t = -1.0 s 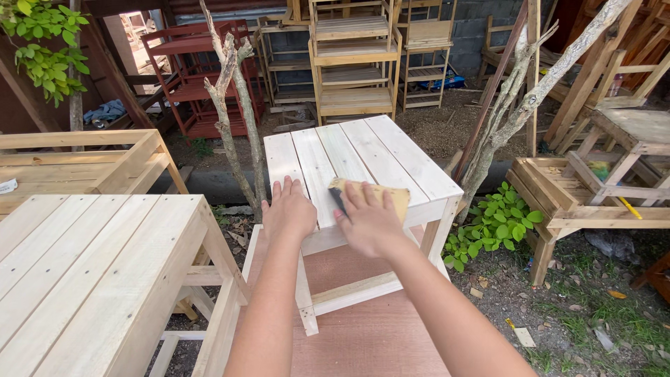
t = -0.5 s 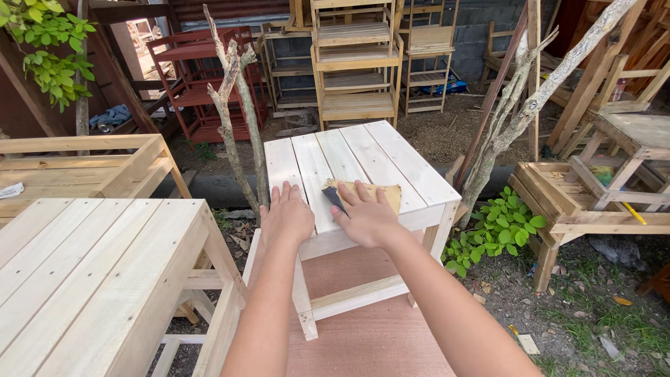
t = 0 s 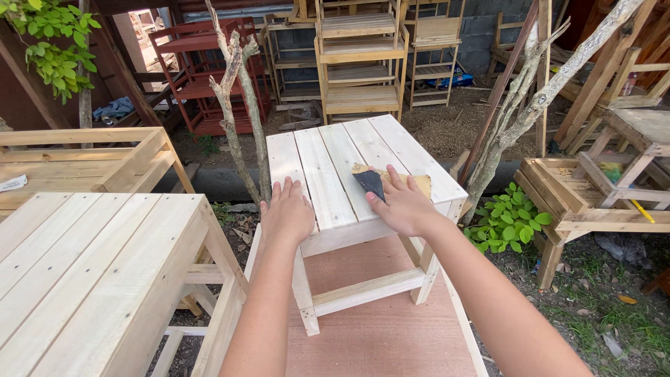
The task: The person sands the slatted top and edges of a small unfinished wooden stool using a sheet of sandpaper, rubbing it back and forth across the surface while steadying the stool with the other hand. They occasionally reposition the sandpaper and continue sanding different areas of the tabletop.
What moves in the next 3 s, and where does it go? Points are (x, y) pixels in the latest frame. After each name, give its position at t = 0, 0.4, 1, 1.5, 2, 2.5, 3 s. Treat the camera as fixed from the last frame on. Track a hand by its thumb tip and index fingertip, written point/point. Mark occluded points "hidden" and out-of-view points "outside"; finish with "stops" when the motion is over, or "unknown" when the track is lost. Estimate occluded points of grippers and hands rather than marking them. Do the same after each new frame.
tan and black sandpaper sheet: (392, 184) (420, 173) (404, 177) (388, 172) (371, 167) (368, 173) (370, 167)
left hand: (303, 196)/(296, 178) (305, 193)/(297, 177) (303, 194)/(296, 179) (301, 192)/(294, 174) (298, 194)/(289, 172) (290, 187)/(267, 177) (281, 193)/(277, 194)
right hand: (363, 187)/(370, 166) (386, 181)/(398, 151) (365, 184)/(370, 173) (348, 177)/(350, 158) (334, 174)/(338, 156) (331, 185)/(336, 163) (341, 184)/(333, 167)

